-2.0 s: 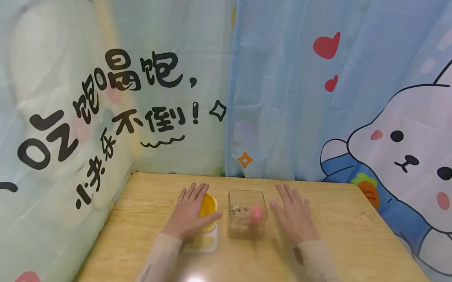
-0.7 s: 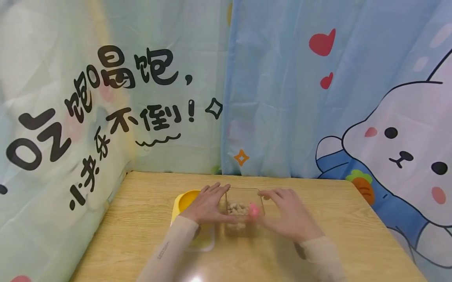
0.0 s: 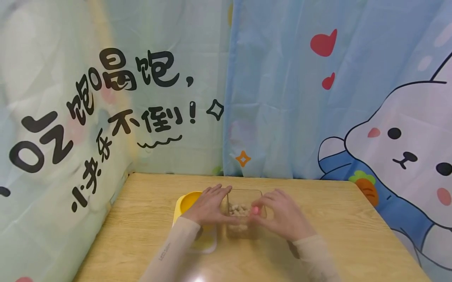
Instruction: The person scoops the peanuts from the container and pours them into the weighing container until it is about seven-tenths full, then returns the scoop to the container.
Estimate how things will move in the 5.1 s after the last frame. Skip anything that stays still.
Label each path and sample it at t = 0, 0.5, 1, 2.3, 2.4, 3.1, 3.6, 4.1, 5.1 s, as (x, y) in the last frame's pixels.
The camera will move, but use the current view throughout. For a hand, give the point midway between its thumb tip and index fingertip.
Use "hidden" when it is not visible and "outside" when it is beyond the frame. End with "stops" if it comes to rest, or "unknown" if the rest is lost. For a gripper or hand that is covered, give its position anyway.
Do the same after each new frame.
pink plastic scoop: (256, 211) (256, 206) (259, 203) (255, 202) stops
right hand: (265, 206) (269, 198) (277, 195) (269, 196) (269, 195) (272, 198) (270, 198) (274, 197) (280, 197)

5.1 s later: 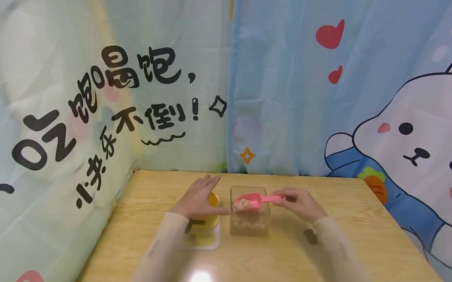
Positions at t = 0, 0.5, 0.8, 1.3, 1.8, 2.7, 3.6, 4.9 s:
pink plastic scoop: (258, 201) (258, 200) (260, 198) (255, 187) (233, 184) (221, 194) (222, 197) (261, 195)
left hand: (240, 189) (220, 195) stops
right hand: (284, 195) (284, 195) (286, 193) (283, 183) (262, 180) (248, 188) (248, 191) (288, 190)

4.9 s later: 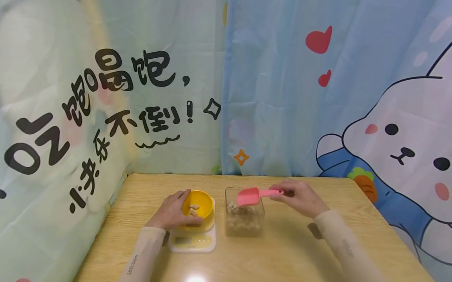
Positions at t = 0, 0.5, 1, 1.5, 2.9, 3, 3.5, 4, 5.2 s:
pink plastic scoop: (256, 195) (251, 201) (250, 202) (249, 202) (247, 203) (247, 203) (246, 203) (248, 203) (253, 203)
left hand: (213, 199) (213, 198) (233, 194) (249, 197) stops
right hand: (282, 190) (273, 195) (272, 196) (272, 196) (265, 197) (265, 197) (268, 197) (271, 197) (277, 198)

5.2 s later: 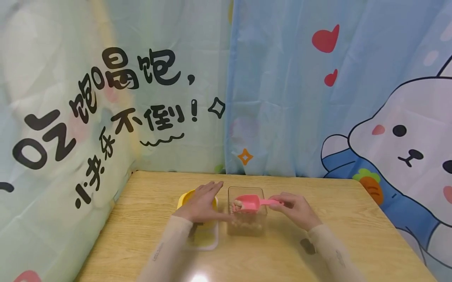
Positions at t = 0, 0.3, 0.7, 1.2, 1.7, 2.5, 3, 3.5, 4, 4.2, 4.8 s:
pink plastic scoop: (256, 203) (256, 203) (256, 203) (257, 200) (245, 188) (224, 194) (224, 195) (226, 191) (233, 189) (237, 190) (255, 193)
left hand: (243, 195) (225, 190) (217, 194) (215, 198) stops
right hand: (281, 198) (280, 198) (280, 198) (282, 196) (272, 185) (249, 189) (248, 191) (252, 187) (260, 186) (264, 186) (281, 190)

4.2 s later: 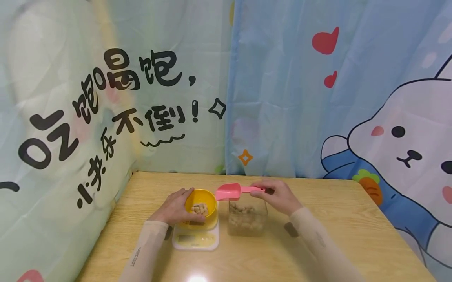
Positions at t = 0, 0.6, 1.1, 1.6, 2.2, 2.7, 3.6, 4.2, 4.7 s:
pink plastic scoop: (237, 190) (256, 194) (253, 200) (251, 200) (256, 198) (250, 201) stops
right hand: (264, 186) (281, 190) (276, 194) (273, 195) (277, 192) (268, 196) (267, 200) (266, 201) (269, 198)

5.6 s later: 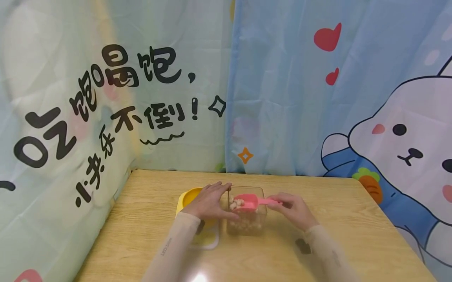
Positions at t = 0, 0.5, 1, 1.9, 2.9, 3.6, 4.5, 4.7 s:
pink plastic scoop: (254, 202) (256, 202) (258, 202) (259, 200) (230, 190) (223, 198) stops
left hand: (250, 196) (250, 195) (237, 192) (215, 196) stops
right hand: (279, 197) (281, 197) (283, 198) (284, 196) (257, 186) (247, 192) (249, 193) (252, 193)

